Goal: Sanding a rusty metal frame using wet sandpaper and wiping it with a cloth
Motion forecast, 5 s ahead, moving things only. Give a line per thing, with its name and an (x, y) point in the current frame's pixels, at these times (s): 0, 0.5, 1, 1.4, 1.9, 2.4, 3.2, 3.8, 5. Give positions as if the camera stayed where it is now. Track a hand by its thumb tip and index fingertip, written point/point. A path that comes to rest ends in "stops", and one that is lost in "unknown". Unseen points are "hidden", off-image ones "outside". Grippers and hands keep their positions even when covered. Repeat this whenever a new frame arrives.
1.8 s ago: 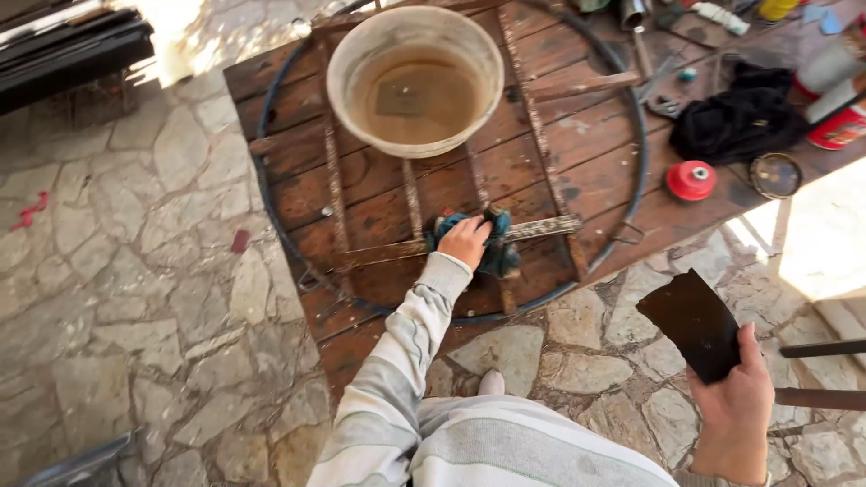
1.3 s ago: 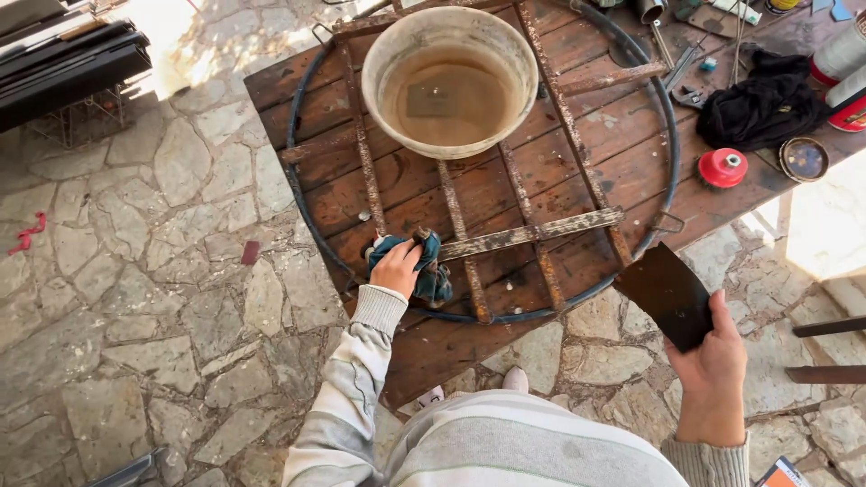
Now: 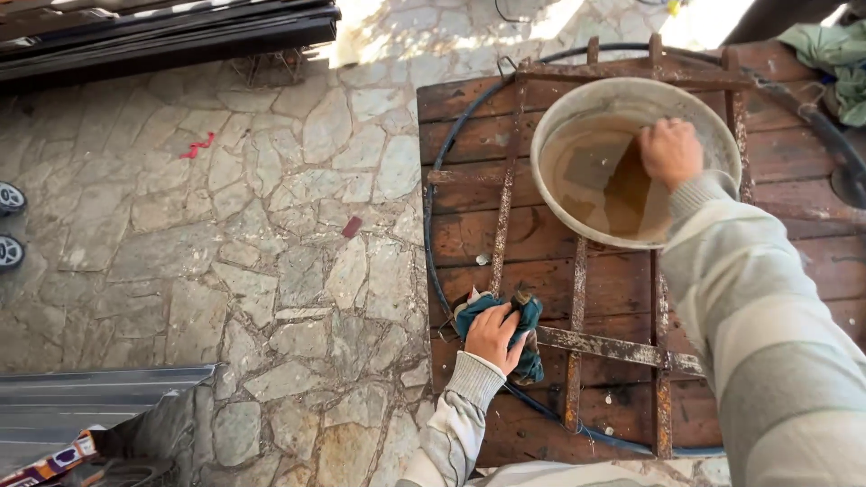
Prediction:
dark sheet of sandpaper: (629, 183) (690, 72) (643, 179) (704, 54) (624, 178) (614, 214) (653, 233) (863, 456) (712, 361)
right hand: (650, 135)/(657, 140) (700, 78)/(718, 65) (639, 183)/(642, 172) (724, 47)/(735, 42) (642, 190)/(644, 183) (627, 205)/(629, 201) (674, 238)/(680, 240) outside (679, 368)/(701, 349)

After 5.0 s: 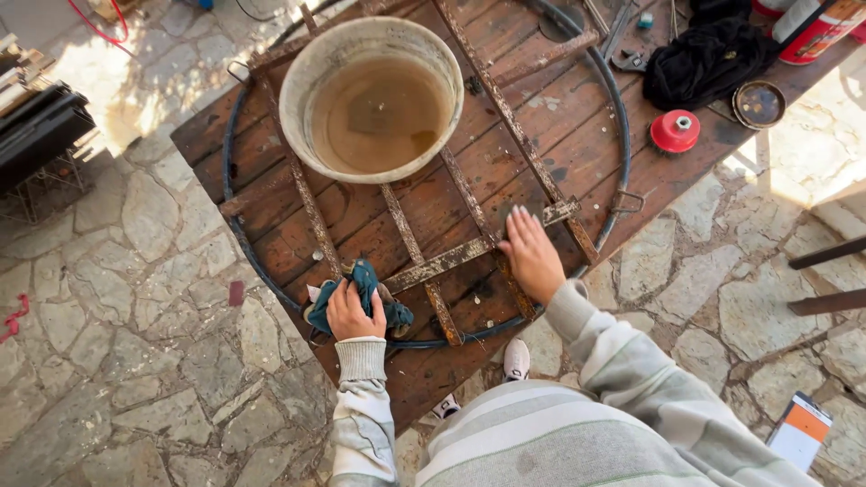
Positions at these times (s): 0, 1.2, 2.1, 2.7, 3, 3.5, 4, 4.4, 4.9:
dark sheet of sandpaper: (514, 221) (542, 210) (558, 213) (489, 236) (480, 241) (492, 225) (453, 266) (460, 256) (405, 267)
stained teal cloth: (357, 303) (358, 300) (358, 303) (358, 299) (360, 301) (358, 300) (367, 293) (366, 293) (319, 329)
left hand: (374, 291)/(356, 281) (376, 288)/(358, 276) (374, 290)/(357, 282) (376, 288)/(357, 280) (378, 290)/(361, 279) (378, 289)/(361, 277) (359, 278)/(350, 274) (353, 279)/(344, 272) (285, 318)/(285, 324)
right hand: (496, 241)/(505, 216) (511, 235)/(536, 201) (541, 235)/(548, 213) (476, 263)/(481, 239) (463, 267)/(468, 244) (477, 242)/(483, 222) (449, 294)/(444, 272) (454, 281)/(451, 262) (400, 294)/(394, 276)

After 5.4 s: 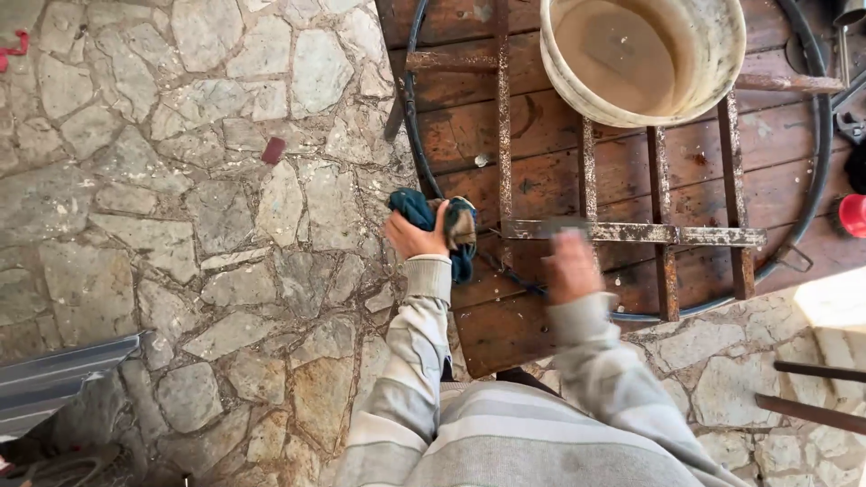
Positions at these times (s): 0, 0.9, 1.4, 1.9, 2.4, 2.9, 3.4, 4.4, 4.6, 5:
dark sheet of sandpaper: (566, 233) (534, 225) (561, 243) (559, 232) (525, 245) (585, 231) (513, 232) (532, 240) (516, 222) (518, 238)
stained teal cloth: (438, 230) (438, 230) (436, 234) (436, 230) (441, 228) (436, 232) (436, 240) (422, 244) stops
left hand: (449, 203)/(396, 208) (445, 200)/(398, 208) (445, 204)/(397, 205) (443, 199)/(403, 202) (448, 200)/(404, 204) (443, 200)/(400, 201) (452, 206)/(414, 199) stops
right hand: (546, 259)/(553, 238) (514, 248)/(520, 227) (538, 265)/(549, 245) (533, 250)/(540, 233) (516, 271)/(524, 245) (559, 247)/(578, 228) (484, 255)/(501, 233) (509, 258)/(513, 245) (490, 243)/(508, 226) (490, 260)/(508, 239)

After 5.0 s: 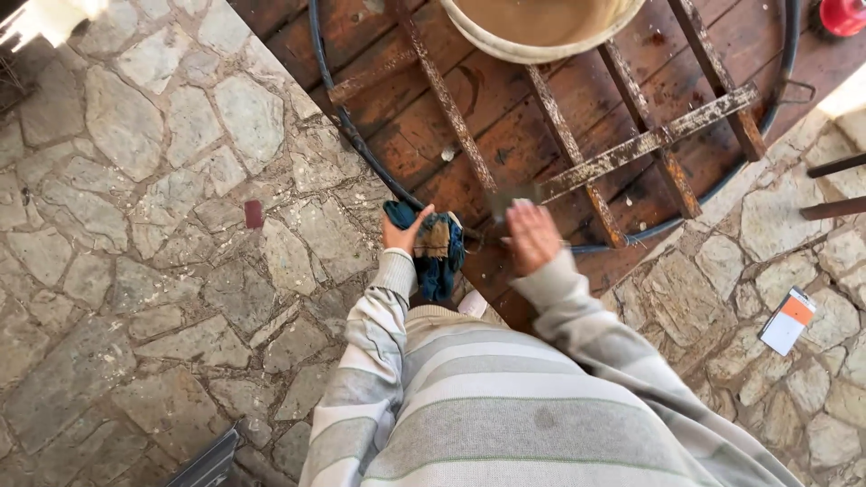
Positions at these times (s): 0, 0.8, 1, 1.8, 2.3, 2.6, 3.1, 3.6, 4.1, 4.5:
dark sheet of sandpaper: (516, 206) (563, 187) (521, 185) (526, 194) (541, 176) (536, 171) (571, 199) (507, 186) (508, 200) (561, 191)
stained teal cloth: (430, 245) (430, 250) (430, 250) (381, 139) (395, 151) stops
left hand: (434, 209)/(397, 211) (431, 211)/(395, 213) (433, 208)/(400, 213) (432, 167)/(399, 114) (629, 370)/(639, 358) outside (405, 122)/(380, 100) (392, 131)/(371, 107) (391, 135)/(374, 114) (390, 133)/(375, 116)
right hand: (500, 238)/(507, 213) (539, 210)/(548, 189) (501, 211)/(511, 185) (507, 221)/(516, 195) (513, 195)/(531, 173) (514, 188)/(527, 169) (544, 209)/(561, 190) (497, 213)/(508, 187) (496, 233)/(500, 205) (545, 219)/(554, 193)

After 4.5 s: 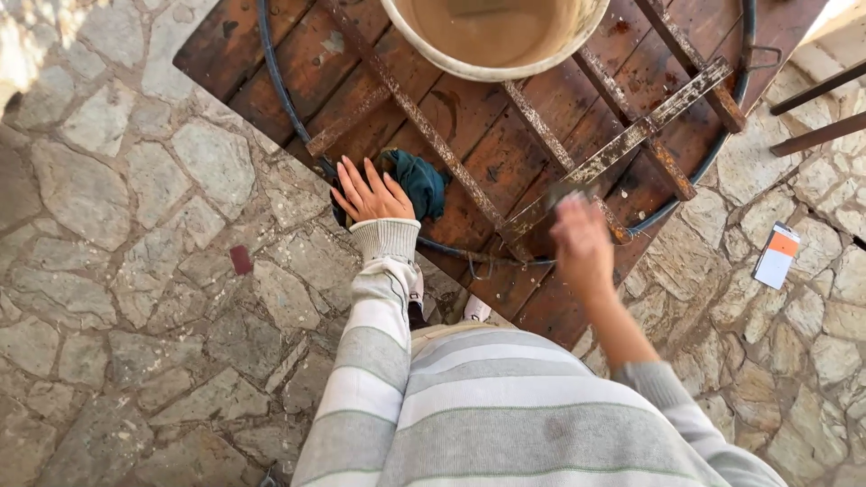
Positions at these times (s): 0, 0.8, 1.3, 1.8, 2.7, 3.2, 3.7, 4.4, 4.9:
dark sheet of sandpaper: (566, 200) (513, 210) (563, 194) (514, 224) (613, 142) (606, 28) (511, 29) outside (602, 171)
left hand: (384, 174)/(365, 158) (386, 175)/(370, 161) (385, 175)/(369, 161) (388, 171)/(371, 159) (737, 354)/(747, 350) (749, 459)/(833, 463) (405, 266)/(389, 235) (421, 174)/(402, 152) (408, 164)/(391, 145)
right hand: (554, 229)/(559, 203) (506, 243)/(502, 220) (550, 224)/(554, 199) (506, 262)/(504, 235) (641, 137)/(643, 146) outside/(620, 6) outside outside (594, 159)/(592, 124)

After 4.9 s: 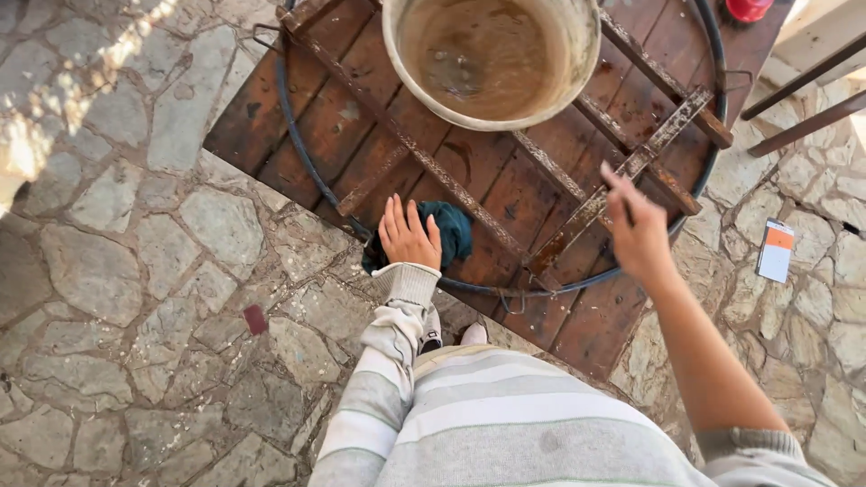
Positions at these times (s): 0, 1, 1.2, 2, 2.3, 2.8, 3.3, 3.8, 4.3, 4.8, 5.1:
dark sheet of sandpaper: (620, 206) (560, 239) (598, 216) (568, 226) (582, 230) (550, 241) (580, 231) (593, 203) (540, 256) (609, 213) (576, 235)
right hand: (610, 196)/(603, 164) (555, 264)/(547, 244) (592, 253)/(590, 228) (560, 256)/(560, 235) (572, 264)/(573, 238) (544, 271)/(541, 250) (577, 260)/(575, 239) (579, 233)/(582, 211) (543, 291)/(537, 268) (599, 242)/(601, 217) (575, 265)/(570, 246)

